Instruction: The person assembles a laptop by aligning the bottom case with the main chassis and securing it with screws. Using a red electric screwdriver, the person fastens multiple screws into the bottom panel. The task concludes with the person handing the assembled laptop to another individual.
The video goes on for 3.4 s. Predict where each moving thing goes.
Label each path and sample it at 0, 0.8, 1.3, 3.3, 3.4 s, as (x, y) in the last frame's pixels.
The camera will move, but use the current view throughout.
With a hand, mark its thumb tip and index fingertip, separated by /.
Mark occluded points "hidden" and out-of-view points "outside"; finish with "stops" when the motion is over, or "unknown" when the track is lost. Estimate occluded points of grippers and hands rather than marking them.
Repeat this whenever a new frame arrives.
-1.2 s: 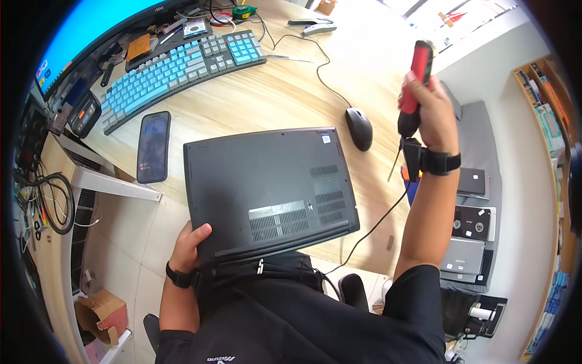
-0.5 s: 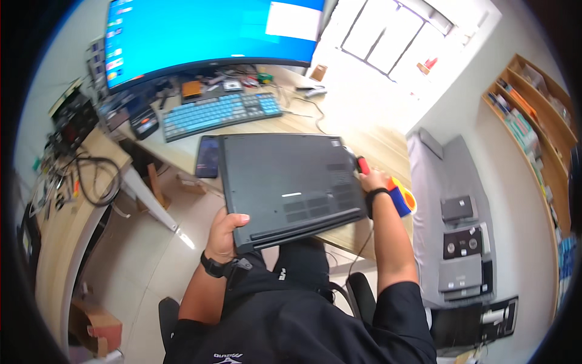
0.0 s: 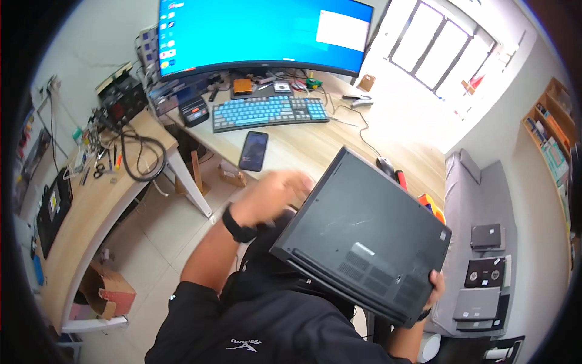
black laptop: (366, 237) (458, 235) (497, 345) hidden hidden
dark smartphone: (254, 151) (238, 157) (331, 220) (486, 322) (487, 322)
left hand: (301, 180)/(298, 183) (240, 168)/(234, 169) (324, 228)/(313, 231) (488, 324)/(482, 321) (488, 326)/(482, 322)
right hand: (436, 271)/(423, 249) (479, 284)/(475, 273) outside unknown

